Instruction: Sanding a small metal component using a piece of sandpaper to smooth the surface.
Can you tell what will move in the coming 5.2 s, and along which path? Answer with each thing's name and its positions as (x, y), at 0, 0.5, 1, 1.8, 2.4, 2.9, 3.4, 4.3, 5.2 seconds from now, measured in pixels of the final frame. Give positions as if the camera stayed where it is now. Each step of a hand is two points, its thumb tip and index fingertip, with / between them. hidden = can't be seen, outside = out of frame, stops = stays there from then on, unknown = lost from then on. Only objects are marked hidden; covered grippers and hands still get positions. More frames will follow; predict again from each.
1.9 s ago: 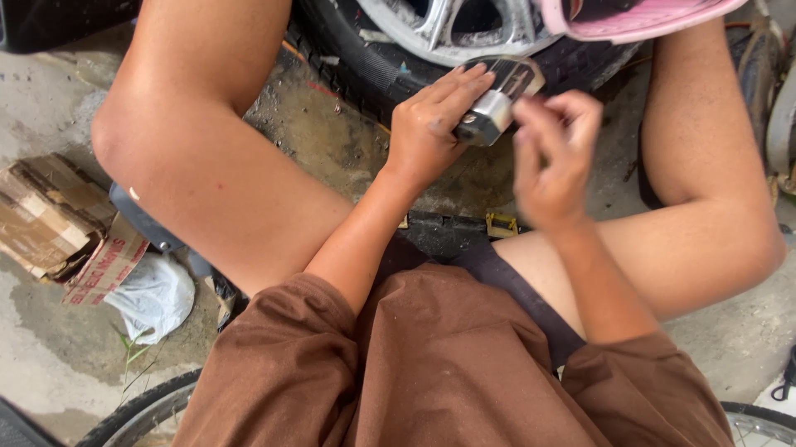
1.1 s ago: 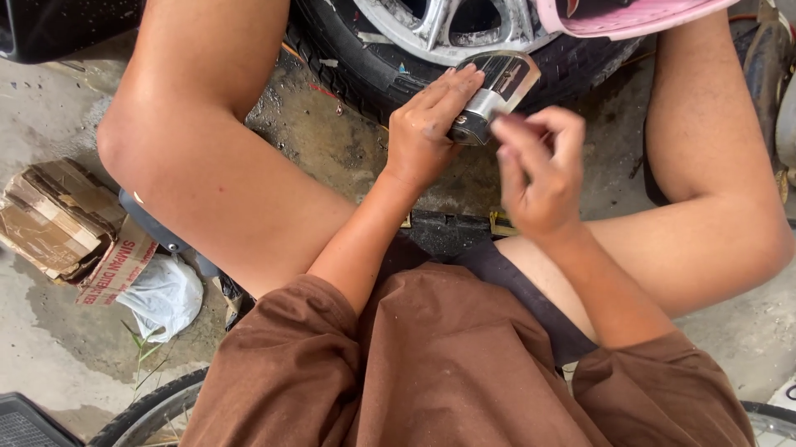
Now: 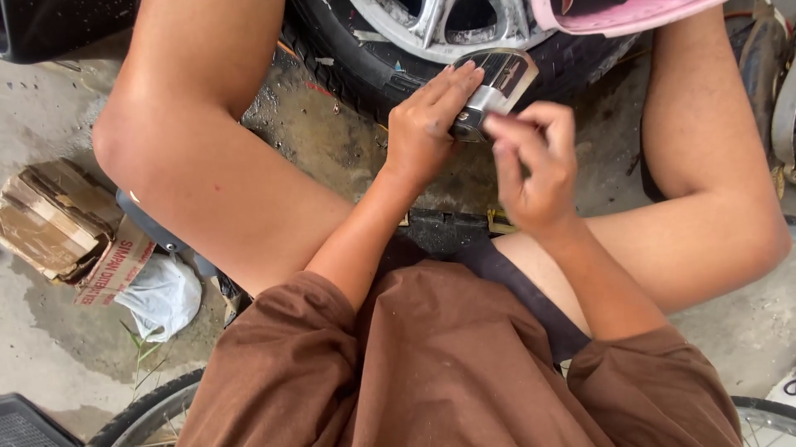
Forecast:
reddish-brown folded sandpaper: (512, 123) (525, 105) (523, 90) (501, 129) (531, 95) (528, 98) (521, 99) (538, 85) (514, 115)
right hand: (497, 139)/(489, 118) (512, 120)/(507, 100) (516, 113)/(509, 95) (485, 153)/(480, 134) (520, 115)/(516, 94) (515, 114)/(507, 93) (507, 116)/(501, 97) (528, 101)/(524, 83) (503, 129)/(495, 110)

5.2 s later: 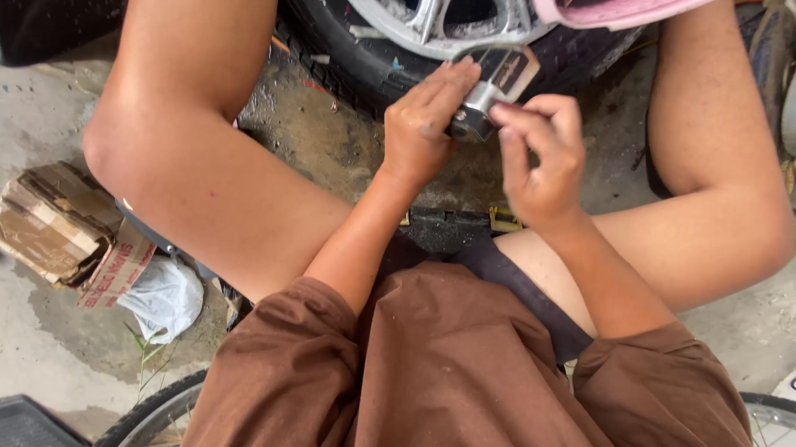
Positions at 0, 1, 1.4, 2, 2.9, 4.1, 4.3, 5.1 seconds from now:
black and silver metal component: (490, 91) (486, 94) (494, 99) (499, 95) (498, 93) (500, 98) stops
reddish-brown folded sandpaper: (516, 112) (544, 72) (544, 75) (544, 97) (508, 137) (520, 128) (546, 100) hidden
left hand: (471, 103)/(473, 65) (460, 116)/(480, 70) (490, 129)/(506, 65) (488, 133)/(511, 73) (482, 142)/(506, 75) (492, 144)/(508, 79) (490, 142)/(508, 82) (491, 137)/(507, 80)
right hand: (505, 126)/(497, 107) (535, 96)/(529, 74) (530, 95)/(526, 74) (527, 109)/(521, 90) (492, 152)/(489, 132) (504, 145)/(495, 125) (532, 117)/(527, 95) (618, 25)/(623, 47)

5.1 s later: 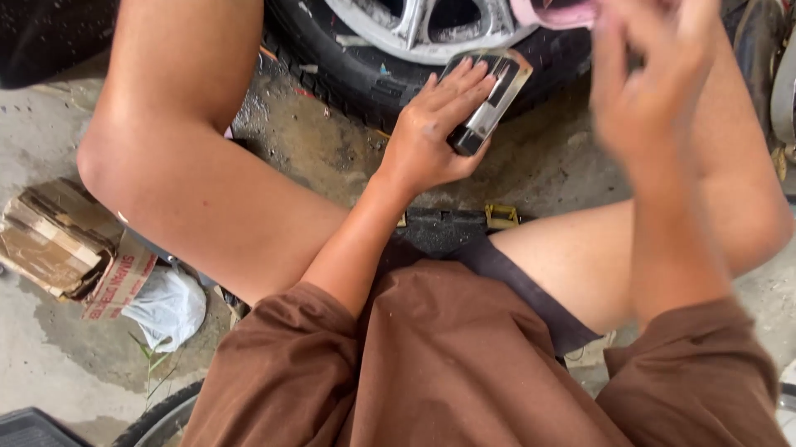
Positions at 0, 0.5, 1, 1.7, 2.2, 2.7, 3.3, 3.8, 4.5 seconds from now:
reddish-brown folded sandpaper: hidden hidden hidden (521, 113) (509, 134) (502, 129) (527, 100) (525, 97) (516, 107)
left hand: (480, 136)/(491, 79) (485, 128)/(499, 70) (479, 125)/(488, 72) (483, 130)/(491, 71) (481, 143)/(495, 83) (481, 140)/(494, 82) (480, 140)/(491, 81) (483, 144)/(493, 82) (490, 148)/(474, 47)

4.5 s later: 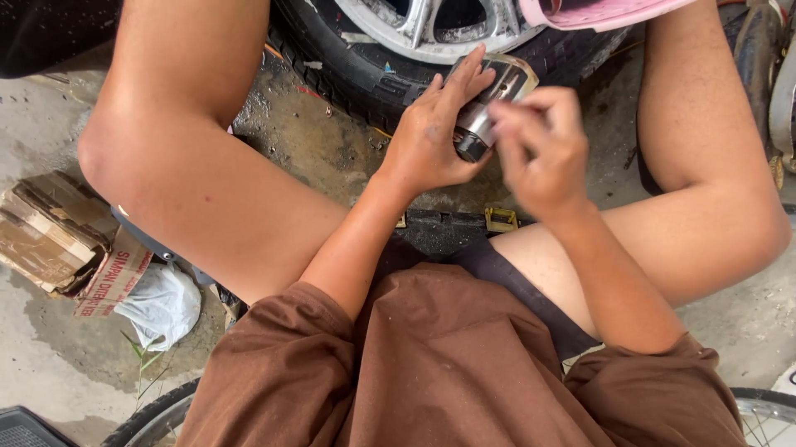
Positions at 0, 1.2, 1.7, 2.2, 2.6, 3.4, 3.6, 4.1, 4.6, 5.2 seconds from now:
reddish-brown folded sandpaper: (517, 109) (524, 106) (536, 101) (528, 101) (493, 140) (526, 104) (507, 124) (514, 116) (521, 117) (543, 84)
left hand: (488, 150)/(478, 47) (480, 138)/(483, 67) (483, 139)/(482, 69) (478, 139)/(480, 69) (478, 140)/(481, 66) (478, 141)/(487, 70) (478, 138)/(490, 68) (476, 135)/(486, 68) (478, 138)/(490, 72) (473, 138)/(484, 75)
right hand: (495, 130)/(488, 112) (508, 130)/(501, 113) (509, 127)/(501, 108) (505, 129)/(496, 111) (492, 143)/(484, 126) (517, 120)/(509, 102) (507, 129)/(498, 115) (513, 119)/(504, 105) (515, 116)/(508, 103) (520, 109)/(514, 93)

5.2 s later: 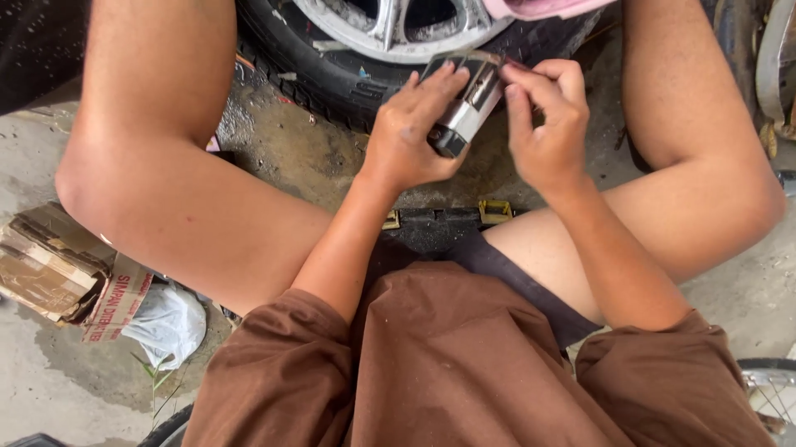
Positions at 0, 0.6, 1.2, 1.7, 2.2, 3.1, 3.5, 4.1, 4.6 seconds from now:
reddish-brown folded sandpaper: (521, 68) (501, 101) (525, 63) (527, 64) (518, 70) (507, 100) (522, 77) (512, 86) (515, 78)

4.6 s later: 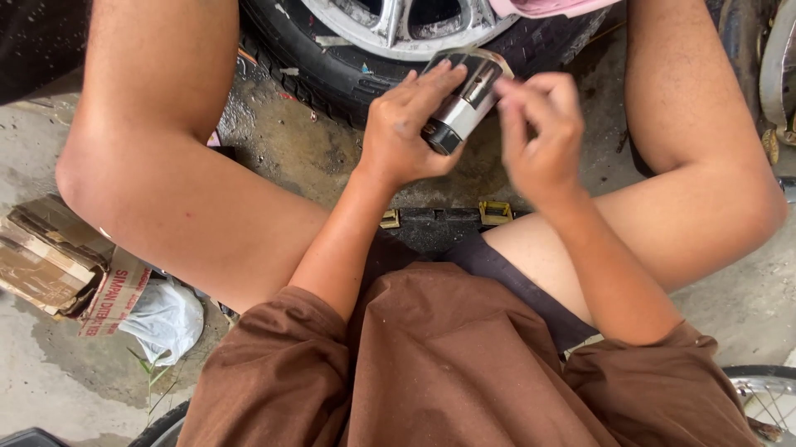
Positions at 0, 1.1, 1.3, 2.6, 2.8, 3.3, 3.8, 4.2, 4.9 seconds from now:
black and silver metal component: (465, 98) (468, 86) (469, 86) stops
reddish-brown folded sandpaper: (516, 84) (539, 88) (530, 89) (518, 78) (500, 110) (502, 106) (511, 91) (496, 109) (495, 104)
left hand: (458, 131)/(463, 71) (438, 124)/(469, 70) (464, 123)/(473, 69) (461, 121)/(473, 69) (459, 119)/(470, 67) (463, 122)/(474, 71) (469, 124)/(477, 75) stops
right hand: (506, 102)/(501, 82) (531, 103)/(529, 76) (517, 106)/(517, 79) (507, 107)/(503, 79) (501, 121)/(496, 94) (499, 116)/(494, 88) (501, 112)/(497, 85) (493, 128)/(489, 100) (493, 127)/(486, 101)

